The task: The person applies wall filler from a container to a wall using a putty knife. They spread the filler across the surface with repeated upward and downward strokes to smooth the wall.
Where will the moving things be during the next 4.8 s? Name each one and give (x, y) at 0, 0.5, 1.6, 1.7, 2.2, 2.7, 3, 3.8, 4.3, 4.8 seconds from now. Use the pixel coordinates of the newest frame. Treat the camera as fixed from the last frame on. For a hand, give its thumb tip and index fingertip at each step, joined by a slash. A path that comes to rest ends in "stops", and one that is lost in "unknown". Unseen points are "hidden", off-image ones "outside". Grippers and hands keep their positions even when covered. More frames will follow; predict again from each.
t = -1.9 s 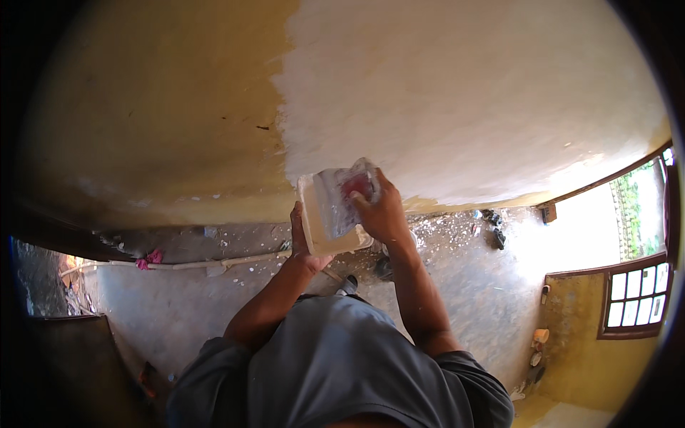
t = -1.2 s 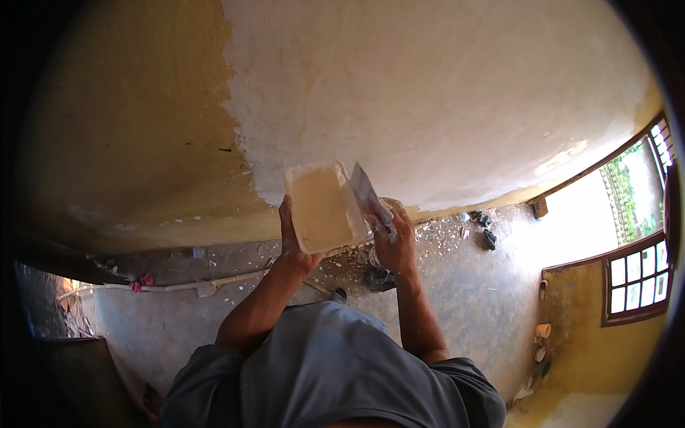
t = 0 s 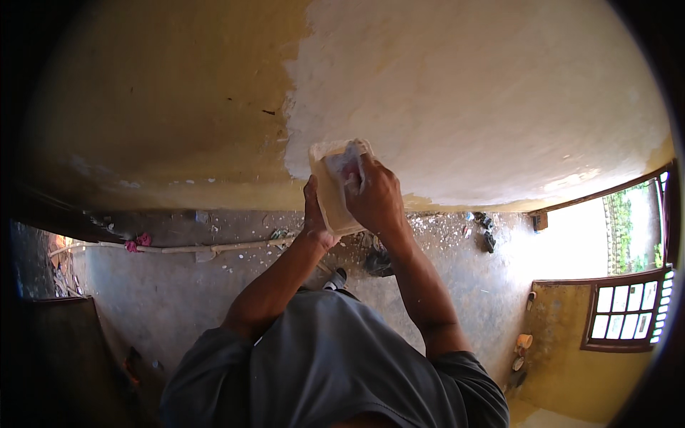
wide red putty knife: (347, 165) (348, 167) (362, 162) (365, 164) (340, 176) (363, 169) (345, 181) (342, 182) (340, 178) (361, 174)
right hand: (354, 175)/(356, 147) (350, 184)/(357, 147) (366, 176)/(369, 139) (369, 178)/(370, 143) (345, 187)/(347, 161) (368, 174)/(370, 148) (347, 193)/(341, 157) (344, 194)/(345, 165) (346, 189)/(347, 168) (364, 183)/(370, 162)

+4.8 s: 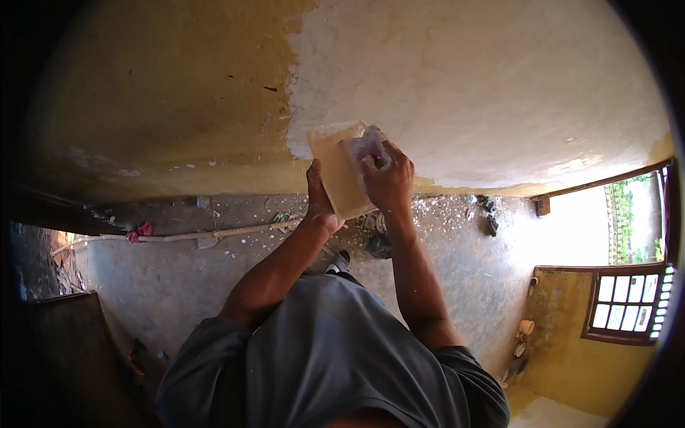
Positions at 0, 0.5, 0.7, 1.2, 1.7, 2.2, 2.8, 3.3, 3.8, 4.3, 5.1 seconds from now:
rectangular plastic filler container: (341, 172) (334, 174) (342, 175) (339, 177) (320, 174) (248, 185) (235, 191) (250, 193) (257, 197) (250, 196) (254, 200)
wide red putty knife: (365, 149) (344, 155) (370, 145) (357, 150) (379, 156) (441, 68) (446, 5) (411, 72) hidden outside outside
left hand: (313, 156)/(347, 148) (310, 162)/(347, 153) (310, 161)/(346, 154) (312, 162)/(345, 153) (283, 166)/(316, 152) (209, 187)/(235, 165) (199, 193)/(224, 175) (210, 195)/(235, 175) (222, 200)/(248, 180) (213, 201)/(235, 180) (219, 203)/(244, 182)
right hand: (369, 158)/(374, 137) (349, 164)/(350, 137) (373, 152)/(376, 130) (356, 161)/(360, 131) (397, 154)/(395, 147) (460, 83)/(471, 72) (481, 14)/(485, 10) (413, 77)/(422, 79) unknown

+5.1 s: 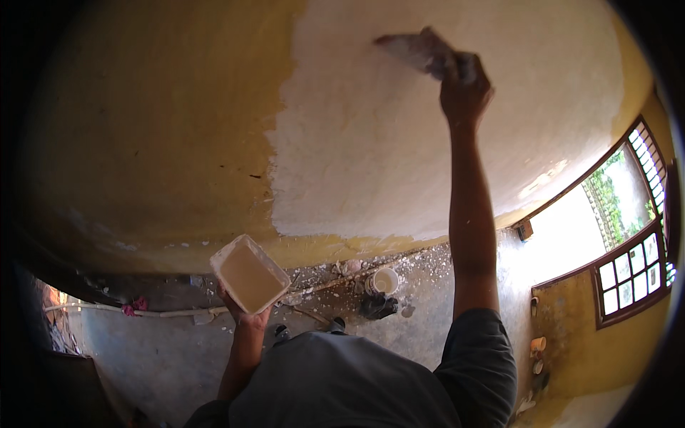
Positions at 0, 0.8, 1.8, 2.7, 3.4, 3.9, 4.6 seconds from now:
rectangular plastic filler container: (249, 275) (251, 276) (265, 273) (278, 267) (297, 265) (292, 268) (287, 268)
wide red putty knife: (420, 50) (474, 25) (383, 194) (376, 196) (358, 216) (396, 140) (450, 71)
left hand: (219, 279)/(238, 260) (222, 284)/(240, 263) (235, 280)/(253, 261) (246, 273)/(267, 254) (265, 272)/(284, 252) (258, 275)/(275, 256) (255, 270)/(276, 251)
right hand: (448, 56)/(455, 56) (499, 40)/(498, 44) (388, 191)/(390, 189) (383, 197)/(388, 195) (363, 219)/(369, 217) (415, 142)/(415, 142) (442, 83)/(447, 80)

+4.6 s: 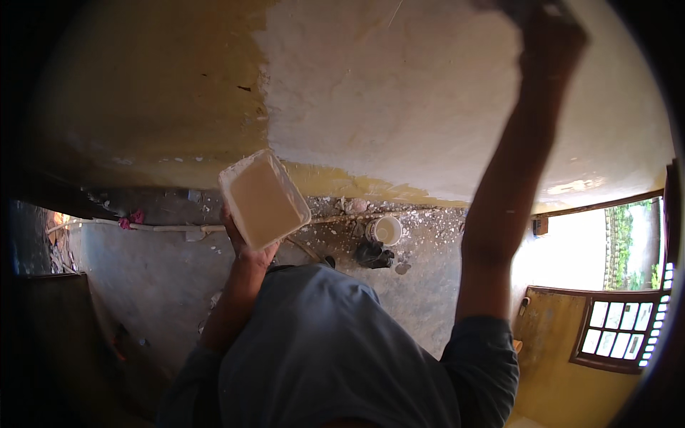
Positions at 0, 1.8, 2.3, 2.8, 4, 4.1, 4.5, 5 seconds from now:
rectangular plastic filler container: (264, 200) (245, 198) (224, 197) (235, 196) (237, 201) (237, 201) (234, 204) (232, 205)
wide red putty knife: (512, 7) hidden (369, 166) (382, 162) (405, 117) (377, 114) (420, 135) (372, 146)
left hand: (227, 198)/(256, 178) (208, 195)/(234, 180) (193, 192)/(220, 179) (198, 189)/(227, 176) (201, 194)/(231, 180) (201, 194)/(231, 180) (197, 197)/(227, 185) (194, 200)/(224, 186)

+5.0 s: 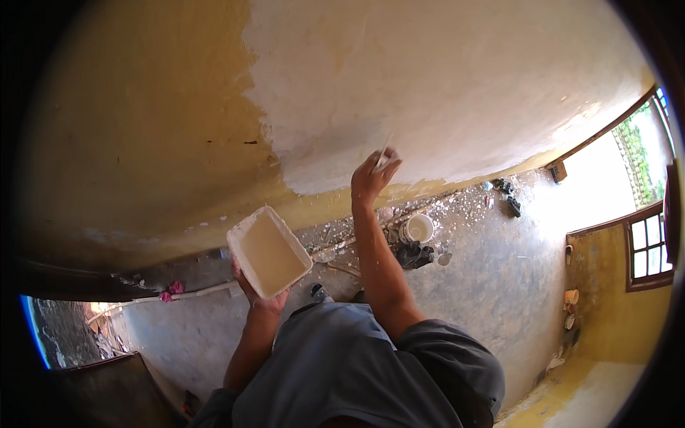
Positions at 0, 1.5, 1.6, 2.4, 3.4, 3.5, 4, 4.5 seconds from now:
rectangular plastic filler container: (269, 253) (267, 253) (268, 252) (262, 260) (257, 261) (258, 260) (256, 261) (252, 268)
wide red putty knife: (384, 156) (386, 101) (384, 109) (384, 89) (307, 173) (330, 201) (316, 149) (278, 175)
left hand: (231, 259)/(255, 237) (230, 258)/(254, 236) (231, 258)/(255, 236) (226, 266)/(249, 243) (221, 271)/(246, 247) stops
right hand: (374, 152)/(382, 151) (376, 127)/(376, 110) (370, 134)/(370, 118) (385, 113)/(383, 99) (304, 191)/(312, 176) (322, 198)/(328, 187) (312, 167)/(321, 153) (286, 187)/(297, 173)

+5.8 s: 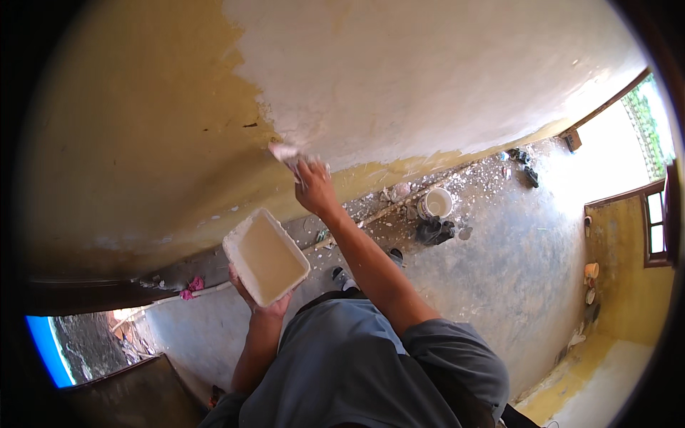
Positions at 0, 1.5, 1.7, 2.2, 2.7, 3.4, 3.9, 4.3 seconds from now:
wide red putty knife: (287, 156) (405, 122) (371, 176) (401, 116) (375, 149) (412, 114) (427, 103) (386, 111)
right hand: (312, 167)/(312, 148) (370, 145)/(385, 135) (374, 169)/(375, 165) (394, 132)/(402, 120) (386, 151)/(392, 139) (397, 117)/(405, 105) (436, 103)/(442, 98) (379, 118)/(385, 100)

